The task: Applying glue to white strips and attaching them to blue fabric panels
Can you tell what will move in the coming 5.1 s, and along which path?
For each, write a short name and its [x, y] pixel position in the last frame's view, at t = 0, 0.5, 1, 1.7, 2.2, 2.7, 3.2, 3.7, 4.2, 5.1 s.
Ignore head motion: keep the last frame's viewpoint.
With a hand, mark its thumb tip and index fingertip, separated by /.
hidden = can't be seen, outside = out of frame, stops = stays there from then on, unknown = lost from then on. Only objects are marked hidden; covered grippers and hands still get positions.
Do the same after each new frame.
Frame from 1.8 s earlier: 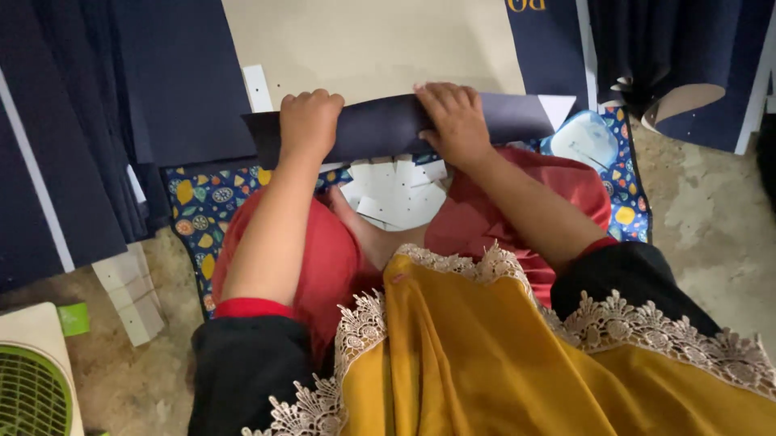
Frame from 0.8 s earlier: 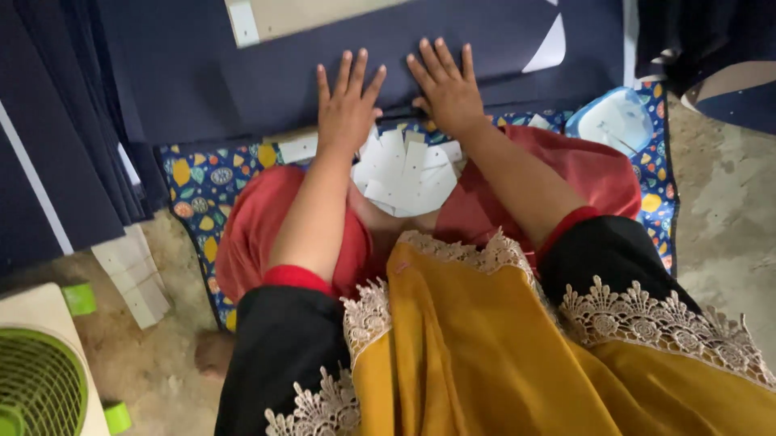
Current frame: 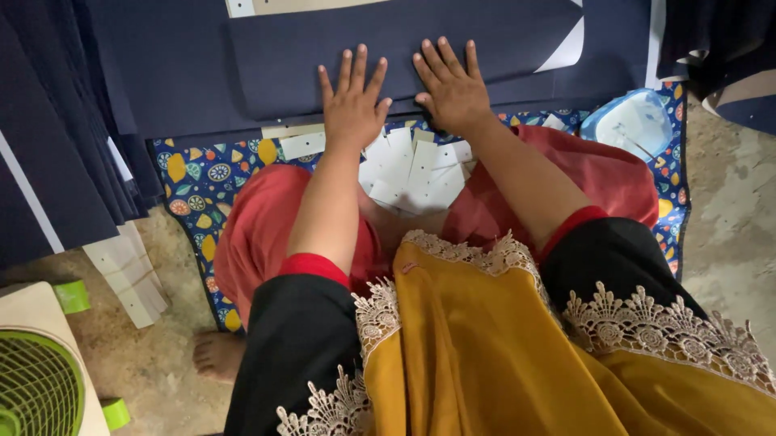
navy POLO panel with white strips attached: [400, 30] [409, 28] [410, 21] [390, 27] [389, 17] [400, 10] outside outside [396, 17] outside
left hand: [389, 99]/[385, 59] [390, 103]/[384, 63] [341, 79]/[329, 45] [300, 62]/[261, 46] [303, 60]/[263, 43] [283, 68]/[250, 63] [336, 90]/[305, 80] [230, 76]/[254, 73] [242, 105]/[243, 112] [408, 125]/[386, 101]
right hand: [414, 94]/[415, 54] [412, 89]/[412, 53] [404, 87]/[405, 53] [490, 73]/[505, 39] [545, 69]/[562, 36] [531, 49]/[533, 24] [415, 93]/[448, 68] [485, 81]/[524, 26] [617, 101]/[632, 14] [418, 109]/[438, 123]

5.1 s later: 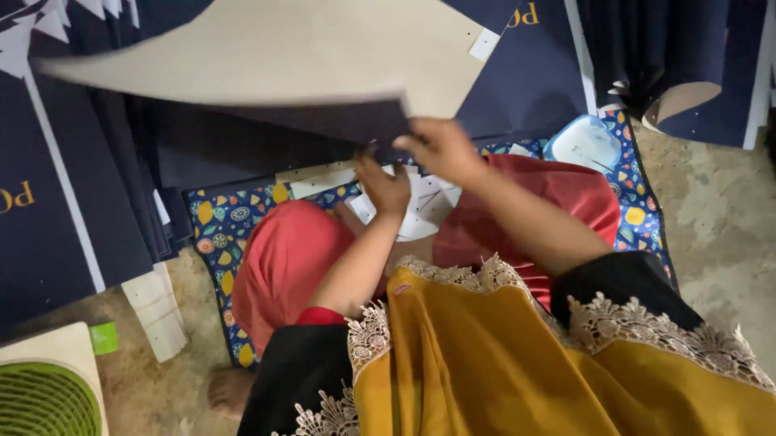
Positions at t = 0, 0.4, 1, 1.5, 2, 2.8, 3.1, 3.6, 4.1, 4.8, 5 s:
navy POLO panel with white strips attached: [315, 61] [381, 68] [397, 76] [414, 90] [420, 82] [409, 88] [419, 86] [416, 102] [415, 105] [422, 100] [421, 101]
left hand: [396, 163]/[375, 146] [391, 162]/[388, 117] [386, 147]/[388, 101] [412, 152]/[412, 116] [306, 118]/[284, 115] [296, 119]/[275, 107] [362, 117]/[339, 83] [379, 152]/[384, 127] [379, 150]/[386, 124] [398, 149]/[383, 121] [366, 133]/[348, 112]
right hand: [396, 140]/[413, 150] [539, 50]/[545, 50] [445, 147]/[428, 123] [475, 151]/[474, 109] [473, 147]/[479, 104] [460, 135]/[442, 108] [458, 132]/[451, 102] [460, 139]/[445, 117] [458, 140]/[445, 116] [434, 148]/[439, 114] [435, 148]/[440, 114]

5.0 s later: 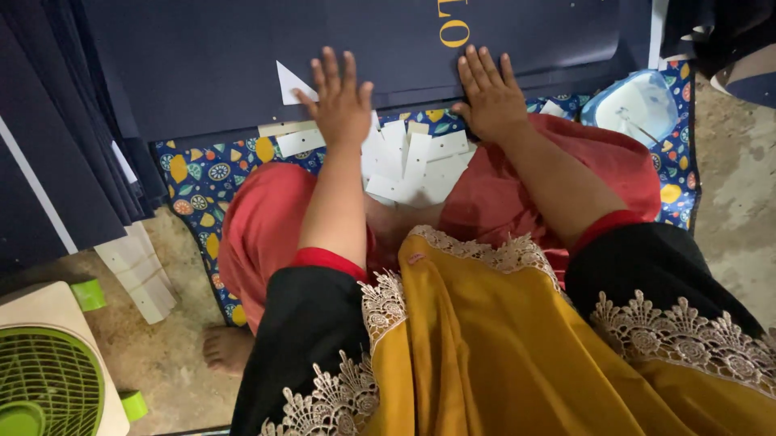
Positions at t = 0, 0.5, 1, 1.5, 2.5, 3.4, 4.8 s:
navy POLO panel with white strips attached: [439, 39] [442, 32] [439, 40] [441, 33] [437, 11] [425, 15] outside
left hand: [368, 79]/[346, 49] [374, 85]/[333, 51] [370, 85]/[330, 51] [372, 83]/[333, 50] [369, 83]/[328, 53] [370, 82]/[328, 51] [388, 78]/[368, 54]
right hand: [450, 103]/[460, 57] [389, 123]/[411, 68] [450, 98]/[474, 60] [519, 66]/[557, 41] [561, 46]/[590, 23] [408, 101]/[433, 52] [484, 72]/[498, 57]

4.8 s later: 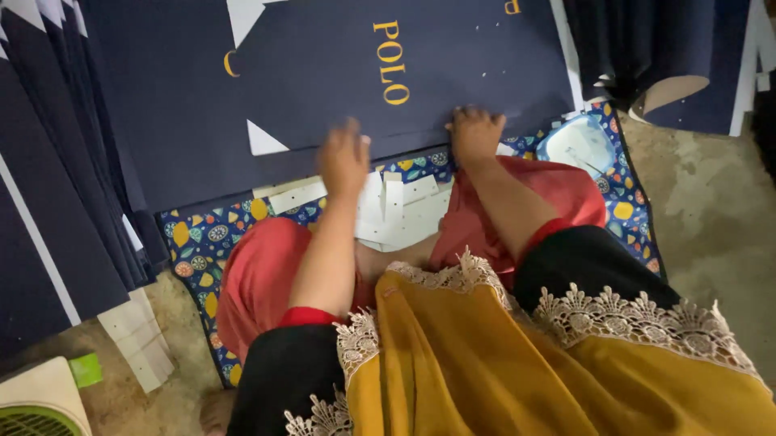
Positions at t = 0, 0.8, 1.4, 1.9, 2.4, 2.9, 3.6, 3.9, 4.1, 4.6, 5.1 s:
navy POLO panel with white strips attached: [394, 67] [352, 72] [389, 69] [246, 103] [46, 283] [22, 180] stops
navy POLO panel: [176, 109] [176, 109] [176, 109] [176, 109] [176, 109] [176, 109] [176, 109] [176, 109] [335, 55] [346, 63] [344, 65]
left hand: [363, 138]/[345, 121] [389, 140]/[362, 135] [261, 145]/[277, 145] [120, 208]/[109, 210] [166, 230]/[117, 233] [157, 220]/[105, 220] [358, 157]/[351, 125] [368, 158]/[368, 127] [367, 160]/[371, 133] [363, 160]/[367, 132] [363, 158]/[366, 136]
right hand: [446, 127]/[455, 114] [389, 145]/[391, 140] [461, 128]/[483, 113] [366, 130]/[366, 105] [201, 221]/[201, 201] [311, 139]/[310, 131] [406, 164]/[403, 152] [407, 163]/[410, 162] [412, 157]/[418, 162] [425, 139]/[426, 120] [423, 142]/[426, 113]

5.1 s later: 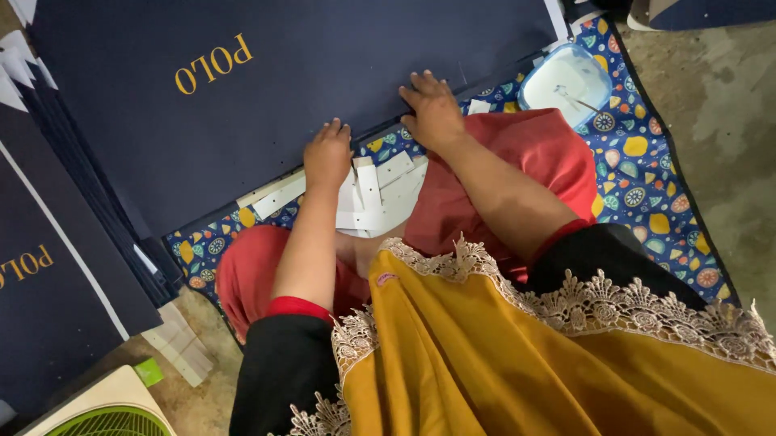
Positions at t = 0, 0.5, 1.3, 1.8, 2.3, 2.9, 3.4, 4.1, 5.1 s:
navy POLO panel: [297, 61] [287, 68] [294, 68] [274, 78] [281, 73] [276, 67] [386, 45] outside outside
left hand: [349, 148]/[346, 125] [344, 142]/[330, 108] [332, 165]/[312, 128] [328, 159]/[298, 124] [329, 158]/[306, 120] [337, 133]/[300, 99] [390, 137]/[346, 103] [534, 63]/[515, 15] [407, 120]/[401, 107]
right hand: [404, 119]/[400, 87] [410, 97]/[398, 71] [416, 122]/[404, 82] [416, 112]/[397, 63] [416, 109]/[397, 62] [374, 146]/[358, 110] [454, 47]/[468, 2] [692, 28]/outside outside

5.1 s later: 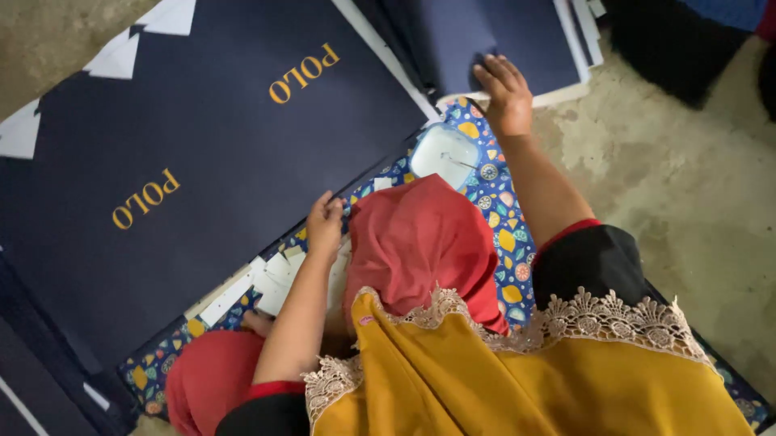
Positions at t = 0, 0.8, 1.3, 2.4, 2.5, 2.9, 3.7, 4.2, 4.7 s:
navy POLO panel: [212, 151] [212, 151] [221, 170] [205, 199] [209, 187] [146, 180] [209, 174] [213, 194] [225, 212]
left hand: [337, 202]/[330, 191] [327, 207]/[312, 183] [319, 215]/[311, 192] [302, 165]/[291, 143] [285, 151]/[288, 135] [176, 189]/[190, 167] [230, 249]/[235, 259] [229, 247]/[224, 254] [251, 262]/[239, 260]
right hand: [485, 76]/[478, 63] [329, 232]/[316, 210] [347, 202]/[344, 198] [322, 198]/[314, 167] [317, 208]/[317, 169] [338, 183]/[337, 147] [351, 192]/[341, 177] [350, 200]/[339, 186] [353, 189]/[347, 179]

